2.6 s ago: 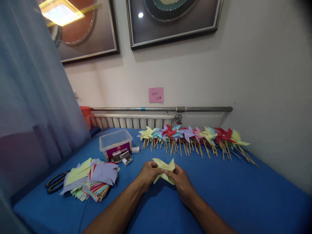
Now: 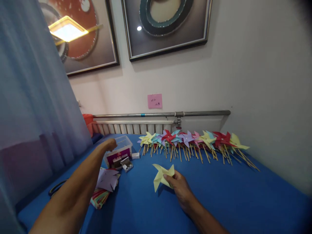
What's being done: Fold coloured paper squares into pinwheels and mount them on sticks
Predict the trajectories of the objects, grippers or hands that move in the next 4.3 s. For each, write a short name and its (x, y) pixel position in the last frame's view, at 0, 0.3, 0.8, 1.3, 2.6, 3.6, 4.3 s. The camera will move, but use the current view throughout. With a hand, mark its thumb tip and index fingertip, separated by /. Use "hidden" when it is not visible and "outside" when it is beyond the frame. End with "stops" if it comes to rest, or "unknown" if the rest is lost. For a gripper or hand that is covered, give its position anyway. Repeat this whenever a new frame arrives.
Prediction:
yellow paper pinwheel: (163, 176) (168, 172) stops
thin wooden stick: hidden (137, 147) (154, 161) (155, 163) hidden hidden hidden
right hand: (162, 173)/(163, 172) (166, 171)/(167, 170) (168, 169)/(171, 168) (168, 169)/(172, 169) (167, 169)/(170, 167) stops

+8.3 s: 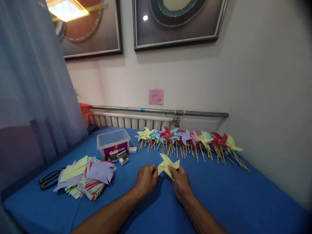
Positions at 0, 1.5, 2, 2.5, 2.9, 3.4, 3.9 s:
yellow paper pinwheel: (168, 166) hidden hidden (171, 158) (163, 151) (161, 149) (164, 153)
thin wooden stick: hidden (160, 171) (163, 174) (162, 168) (157, 163) (158, 163) (159, 166)
left hand: (154, 171)/(157, 176) (158, 171)/(160, 174) (158, 178)/(159, 180) (156, 174)/(157, 176) (153, 168)/(154, 172) (156, 169)/(155, 172) (156, 172)/(156, 175)

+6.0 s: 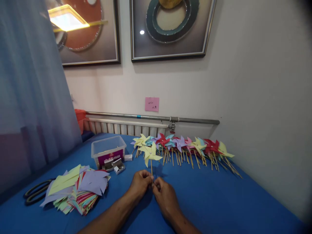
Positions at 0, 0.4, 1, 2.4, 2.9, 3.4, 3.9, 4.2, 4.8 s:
yellow paper pinwheel: (151, 154) (150, 154) (145, 152) (148, 140) stops
thin wooden stick: (152, 169) (152, 169) (145, 166) hidden hidden hidden hidden hidden hidden
purple paper square: (94, 181) (94, 181) (94, 181) (94, 181) (94, 181) (94, 181) (94, 178) (96, 175) (159, 176)
left hand: (156, 176)/(151, 179) (155, 177)/(151, 180) (146, 174)/(147, 178) (149, 169)/(149, 172) (143, 178)/(143, 181) (122, 180)/(123, 182) (99, 188)/(101, 185) (103, 169)/(103, 166) (157, 168)/(155, 175)
right hand: (154, 184)/(153, 189) (154, 184)/(154, 189) (153, 183)/(152, 188) (153, 184)/(151, 188) (153, 182)/(152, 187) (152, 181)/(153, 188) (152, 182)/(153, 189) (151, 181)/(152, 187) (161, 171)/(156, 170)

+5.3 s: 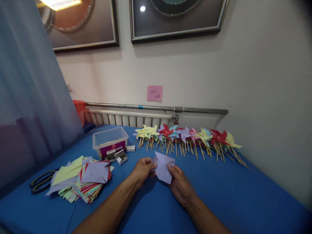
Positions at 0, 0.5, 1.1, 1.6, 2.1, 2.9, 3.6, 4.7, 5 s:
left hand: (160, 163)/(156, 166) (155, 162)/(155, 165) (158, 170)/(159, 171) (158, 175)/(162, 173) (152, 174)/(160, 175) (158, 171)/(160, 167) (157, 166)/(157, 162) (155, 163)/(159, 164) (156, 163)/(159, 166)

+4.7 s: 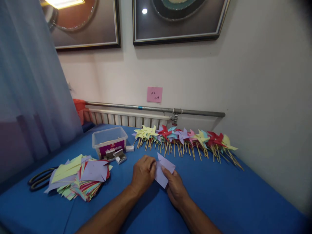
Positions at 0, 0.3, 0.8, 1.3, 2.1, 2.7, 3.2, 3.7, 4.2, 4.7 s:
left hand: (153, 162)/(157, 163) (154, 163)/(157, 166) (156, 165)/(157, 169) (156, 163)/(155, 167) (157, 166)/(153, 169) (159, 166)/(154, 169) (160, 165)/(155, 168) (160, 163)/(153, 169) (161, 165)/(155, 168) (160, 166)/(156, 168)
right hand: (160, 165)/(159, 163) (160, 165)/(159, 164) (160, 165)/(159, 165) (160, 165)/(160, 164) (161, 165)/(157, 165) (158, 168)/(157, 166) (159, 167)/(158, 166) (157, 168)/(156, 166) (158, 167)/(156, 167) (158, 167)/(156, 169)

